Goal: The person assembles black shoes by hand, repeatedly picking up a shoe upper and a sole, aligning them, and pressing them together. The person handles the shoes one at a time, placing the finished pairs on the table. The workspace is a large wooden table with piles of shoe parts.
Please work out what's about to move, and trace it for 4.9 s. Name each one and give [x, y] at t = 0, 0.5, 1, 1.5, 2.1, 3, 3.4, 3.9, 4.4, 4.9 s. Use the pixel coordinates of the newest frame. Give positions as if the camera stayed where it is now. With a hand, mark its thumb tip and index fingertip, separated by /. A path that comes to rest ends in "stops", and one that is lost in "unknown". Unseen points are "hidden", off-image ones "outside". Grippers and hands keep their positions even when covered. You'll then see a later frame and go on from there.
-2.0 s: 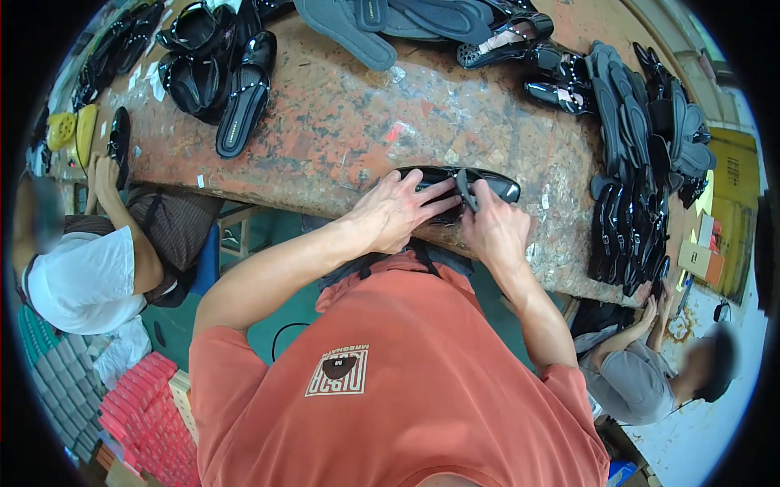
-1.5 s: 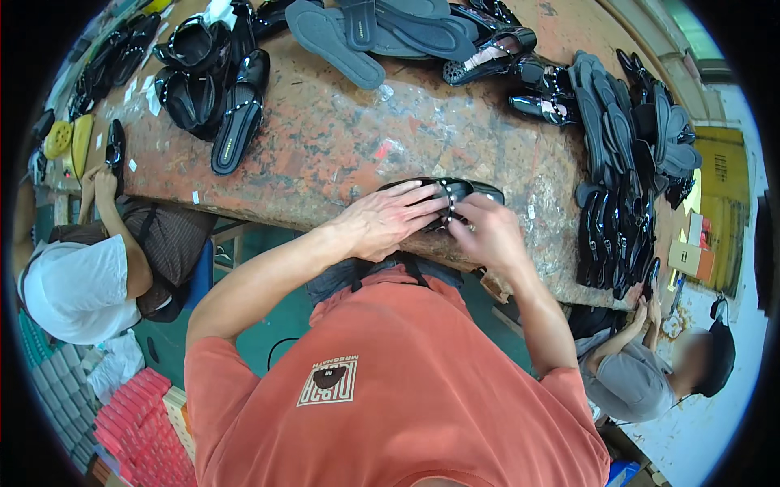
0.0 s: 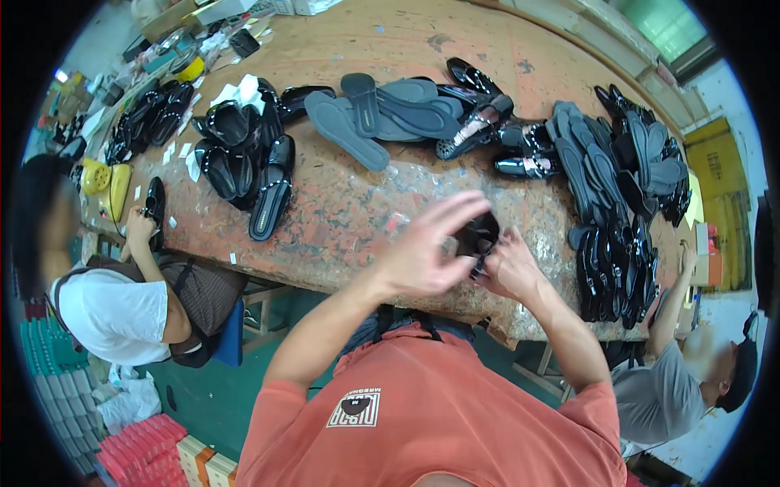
black patent shoe with studded strap: [477, 237] [332, 183] [291, 88] stops
black patent shoe with studded strap: [477, 127] [477, 127] [477, 127] [477, 127] [477, 127] [478, 124] [438, 203] [440, 265] [428, 268] [429, 268]
bunch of gray insoles: [381, 116] [381, 116] [372, 128] [397, 200] [351, 179] [345, 178] stops
gray insole: hidden hidden hidden hidden [470, 183] [508, 237] [532, 242] [450, 262] [431, 265] [432, 266]
left hand: [464, 256]/[479, 203] [291, 190]/[289, 183] [311, 192]/[318, 183] [390, 220]/[377, 204] [358, 199]/[315, 176] [438, 145]/[429, 121] [385, 197]/[388, 192] [392, 269]/[386, 254] [390, 286]/[379, 264] [401, 286]/[395, 260]
right hand: [479, 280]/[476, 264] [443, 202]/[439, 160] [401, 156]/[399, 142] [414, 213]/[425, 184] [478, 184]/[475, 170] [493, 276]/[504, 255] [514, 274]/[531, 257] [462, 277]/[453, 266] [438, 281]/[431, 271] [440, 281]/[432, 270]

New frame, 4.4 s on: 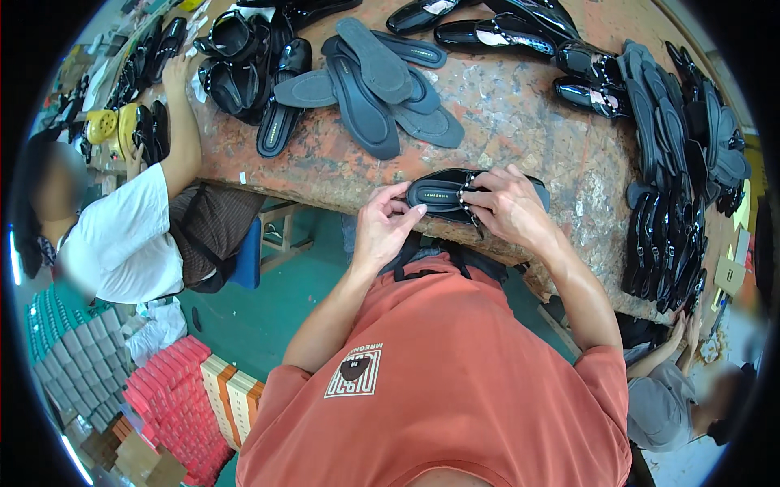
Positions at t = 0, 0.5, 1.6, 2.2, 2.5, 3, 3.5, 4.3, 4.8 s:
black patent shoe with studded strap: [466, 196] [466, 197] [478, 197] [481, 194] [472, 176] [508, 176] outside [261, 3] [261, 3]
black patent shoe with studded strap: [422, 12] [422, 12] [422, 12] [422, 12] [422, 12] [422, 12] [422, 12] [433, 160] [471, 175]
gray insole: [469, 194] [471, 195] [473, 198] hidden hidden hidden hidden [262, 1] [262, 1]
gray insole: hidden hidden hidden hidden hidden hidden [411, 42] [543, 169] [552, 187]
left hand: [419, 211]/[408, 184] [432, 213]/[427, 182] [438, 226]/[478, 200] [476, 226]/[503, 192] [444, 198]/[451, 137] [476, 183]/[512, 135] [295, 12]/outside [406, 158]/[416, 157] [441, 172]/[437, 164]
right hand: [475, 212]/[468, 199] [478, 212]/[469, 197] [506, 222]/[506, 179] [500, 218]/[518, 145] [505, 223]/[507, 196] [532, 234]/[525, 200] [440, 87]/[444, 56] [537, 195]/[562, 180] [555, 217]/[559, 194]

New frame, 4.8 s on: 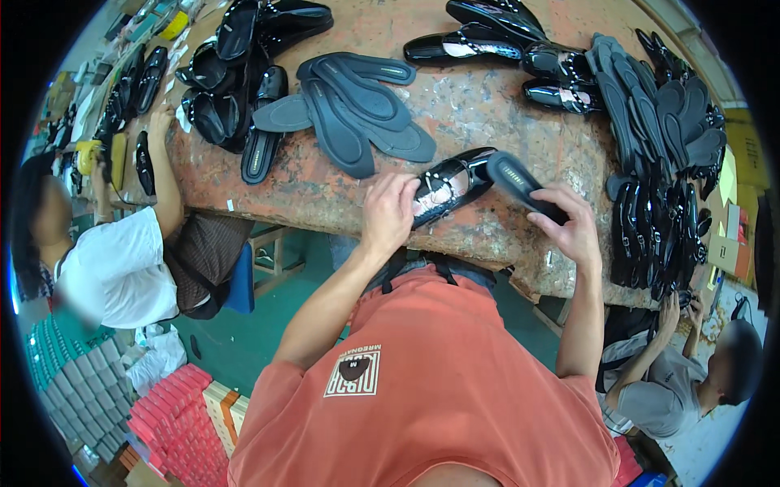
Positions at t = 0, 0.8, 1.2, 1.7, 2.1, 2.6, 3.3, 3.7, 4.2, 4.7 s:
black patent shoe with studded strap: [448, 186] [451, 206] [450, 205] [450, 205] [465, 209] [467, 200] [469, 207] [450, 191] [397, 152] [206, 68]
gray insole: [529, 190] [453, 207] [454, 207] [455, 206] [470, 207] [470, 198] [454, 194] [443, 190] [397, 152] hidden
left hand: [419, 186]/[414, 180] [393, 211]/[392, 200] [403, 215]/[394, 204] [409, 208]/[411, 196] [419, 248]/[458, 217] [420, 241]/[453, 220] [459, 245]/[484, 216] [429, 213]/[435, 159] [374, 166]/[349, 115] [312, 103]/[305, 93]
right hand: [534, 219]/[537, 196] [460, 220]/[452, 210] [460, 219]/[449, 209] [461, 216]/[455, 203] [488, 221]/[490, 207] [475, 218]/[477, 210] [490, 232]/[504, 161] [494, 235]/[494, 198] [499, 207]/[489, 180] [339, 99]/[359, 77]

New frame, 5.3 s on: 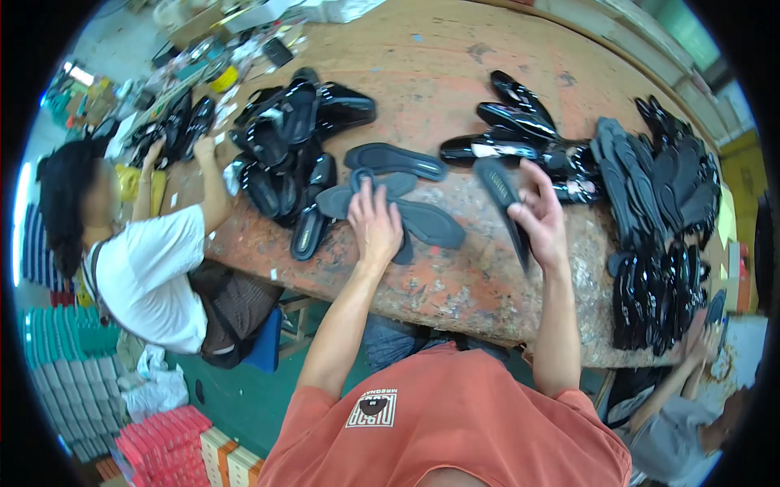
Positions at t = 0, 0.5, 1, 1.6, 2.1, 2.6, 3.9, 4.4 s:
black patent shoe with studded strap: [491, 150] [482, 150] [475, 294] [478, 294] [481, 293] [478, 293] [482, 293] [493, 293]
gray insole: [509, 212] [536, 284] [549, 289] [478, 294] [481, 292] [481, 295] [479, 293] hidden
left hand: [393, 205]/[381, 185] [488, 171]/[491, 168] [445, 275]/[448, 267] [423, 292]/[425, 281] [437, 295]/[428, 282] [441, 300]/[433, 285] [449, 322]/[483, 300] [487, 326]/[514, 292]
right hand: [511, 206]/[517, 178] [527, 308]/[544, 278] [546, 311]/[554, 296] [488, 308]/[478, 298] [488, 306]/[478, 300] [487, 308]/[476, 300] [502, 307]/[505, 286] [511, 311]/[518, 250]

